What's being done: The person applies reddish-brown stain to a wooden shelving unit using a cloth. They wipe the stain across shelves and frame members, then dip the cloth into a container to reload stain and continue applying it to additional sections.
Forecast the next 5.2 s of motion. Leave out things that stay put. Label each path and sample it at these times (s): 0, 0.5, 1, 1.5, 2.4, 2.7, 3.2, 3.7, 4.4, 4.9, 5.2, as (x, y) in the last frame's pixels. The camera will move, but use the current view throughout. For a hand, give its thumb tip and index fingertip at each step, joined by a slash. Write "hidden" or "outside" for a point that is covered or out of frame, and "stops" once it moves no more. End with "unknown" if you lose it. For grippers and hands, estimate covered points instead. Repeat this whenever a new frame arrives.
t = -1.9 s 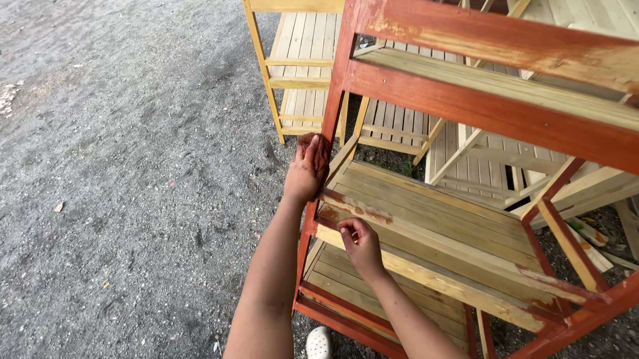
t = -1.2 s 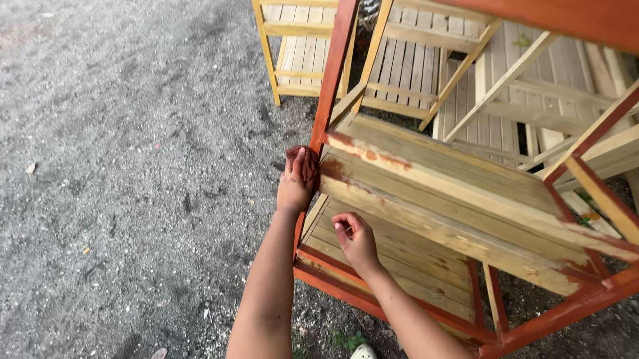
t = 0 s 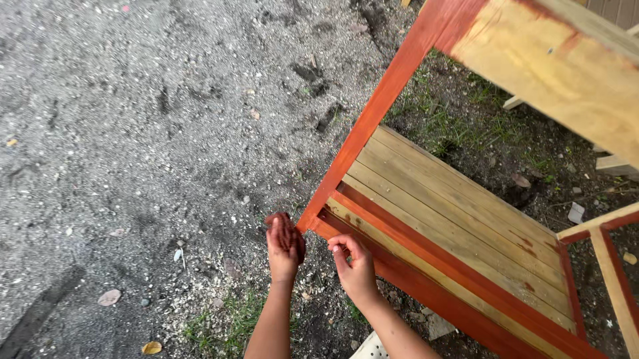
reddish-brown stained cloth: (286, 234) (306, 306) (328, 284) (401, 243) (541, 335) (440, 271) (334, 206) (242, 247) (318, 344) (542, 267) outside
left hand: (293, 232)/(274, 209) (292, 276)/(275, 267) (312, 265)/(293, 252) (406, 232)/(366, 214) (527, 310)/(488, 302) (432, 251)/(396, 246) (328, 184)/(300, 169) (230, 222)/(234, 204) (322, 316)/(313, 287) (546, 279)/(520, 215) outside
right hand: (335, 247)/(332, 244) (362, 284)/(358, 281) (409, 344)/(404, 336) outside outside outside outside outside outside outside outside

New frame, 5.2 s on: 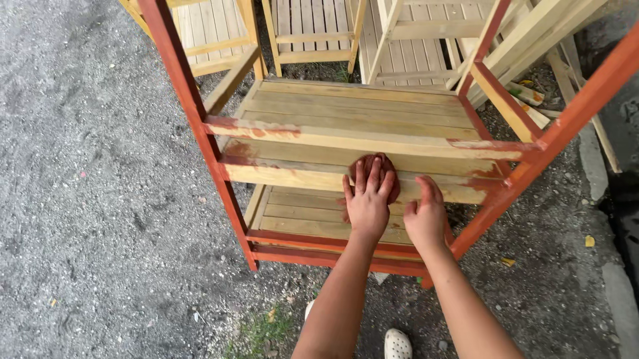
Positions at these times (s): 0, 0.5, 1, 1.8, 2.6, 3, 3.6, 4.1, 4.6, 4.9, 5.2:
reddish-brown stained cloth: (374, 175) (238, 164) (336, 174) (272, 171) (415, 181) (288, 175) (412, 176) (395, 179) (356, 172) (452, 177) (371, 175)
left hand: (382, 191)/(390, 170) (236, 179)/(239, 162) (344, 197)/(343, 172) (275, 192)/(273, 161) (403, 200)/(419, 171) (298, 177)/(283, 154) (440, 184)/(425, 180) (408, 186)/(401, 181) (367, 170)/(356, 174) (473, 191)/(467, 182) (379, 175)/(371, 169)
right hand: (411, 201)/(420, 180) (357, 201)/(391, 168) (368, 204)/(391, 172) (421, 223)/(446, 194) (427, 234)/(452, 198) (423, 232)/(446, 197) (425, 236)/(444, 201) (419, 235)/(446, 200) (432, 237)/(445, 200) (429, 236)/(439, 216) (408, 223)/(444, 194)

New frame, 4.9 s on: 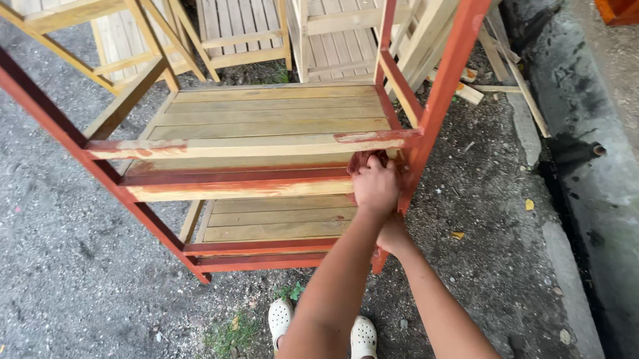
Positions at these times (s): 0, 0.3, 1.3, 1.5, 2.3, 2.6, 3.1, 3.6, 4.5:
reddish-brown stained cloth: (370, 166) (292, 173) (245, 179) (308, 186) (226, 224) (177, 200) (289, 195) (163, 194) (229, 201)
left hand: (389, 177)/(385, 168) (298, 173)/(291, 167) (252, 177)/(248, 169) (320, 176)/(305, 167) (221, 230)/(211, 216) (172, 198)/(152, 200) (312, 200)/(278, 191) (156, 192)/(140, 187) (226, 201)/(204, 195)
right hand: (363, 224)/(372, 203) (339, 214)/(367, 183) (320, 212)/(334, 178) (344, 208)/(361, 183) (323, 200)/(348, 204) (309, 188)/(332, 203) (316, 199)/(349, 179) (302, 194)/(339, 174) (302, 198)/(339, 177)

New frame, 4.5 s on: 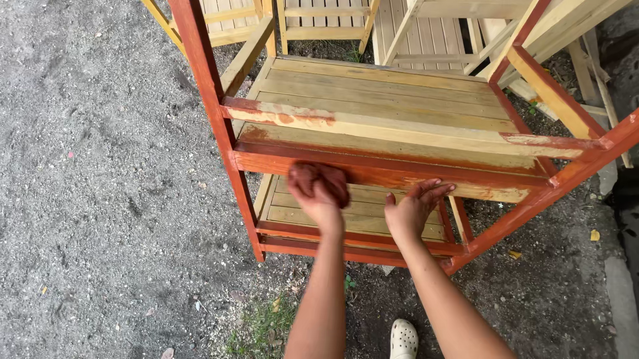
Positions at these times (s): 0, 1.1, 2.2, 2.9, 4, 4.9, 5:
reddish-brown stained cloth: (318, 182) (411, 189) (238, 178) (425, 192) (466, 197) (276, 196) (273, 191)
left hand: (317, 182)/(292, 172) (417, 189)/(387, 182) (226, 172)/(215, 166) (445, 195)/(432, 177) (483, 195)/(478, 184) (278, 179)/(260, 178) (278, 179)/(243, 185)
right hand: (389, 191)/(440, 176) (485, 211)/(486, 192) (435, 212)/(436, 199) (504, 232)/(503, 223) (525, 250)/(526, 241) (470, 235)/(468, 229) (469, 233)/(468, 227)

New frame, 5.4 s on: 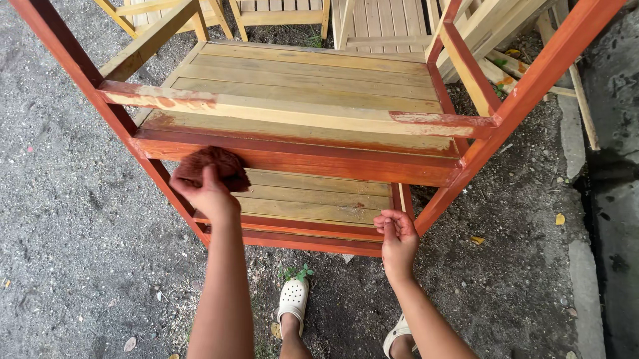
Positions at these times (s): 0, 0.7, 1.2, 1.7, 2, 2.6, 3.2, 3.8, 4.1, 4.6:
reddish-brown stained cloth: (213, 170) (224, 167) (338, 166) (453, 192) (449, 224) (378, 169) (365, 166) (252, 176) (322, 159) (414, 168)
left hand: (208, 164)/(178, 160) (197, 144)/(198, 155) (340, 151)/(323, 161) (474, 179)/(438, 168) (483, 236)/(458, 207) (363, 148)/(368, 153) (359, 139)/(367, 144) (264, 179)/(222, 172) (338, 177)/(318, 147) (433, 186)/(423, 164)
right hand: (387, 218)/(383, 214) (406, 220)/(401, 217) (442, 228)/(438, 225) (471, 230)/(462, 225) (498, 207)/(441, 202) (397, 150)/(399, 168) (368, 150)/(381, 151) (353, 197)/(353, 181) (417, 204)/(415, 197) (456, 212)/(455, 208)

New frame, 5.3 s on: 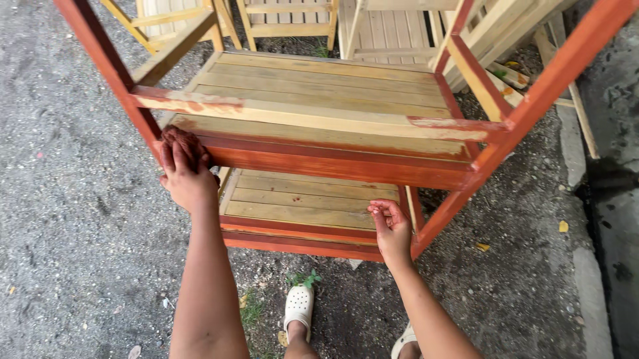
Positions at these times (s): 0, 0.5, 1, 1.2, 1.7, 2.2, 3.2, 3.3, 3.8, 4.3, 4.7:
reddish-brown stained cloth: (184, 149) (272, 156) (170, 163) (207, 163) (405, 180) (425, 162) (375, 127) (333, 122) (200, 108) (283, 138) (203, 119)
left hand: (205, 159)/(176, 142) (283, 175)/(276, 154) (189, 170)/(157, 154) (225, 173)/(200, 157) (426, 191)/(408, 171) (428, 174)/(415, 146) (371, 152)/(372, 123) (342, 155)/(325, 118) (209, 127)/(205, 105) (282, 137)/(285, 121) (182, 81)/(178, 93)
right hand: (373, 208)/(372, 204) (343, 201)/(343, 197) (354, 219)/(354, 214) (383, 228)/(381, 224) (464, 248)/(463, 242) (479, 229)/(479, 221) (424, 160)/(427, 153) (407, 148)/(412, 142) (384, 149)/(392, 132) (348, 152)/(358, 125) (290, 140)/(300, 116)

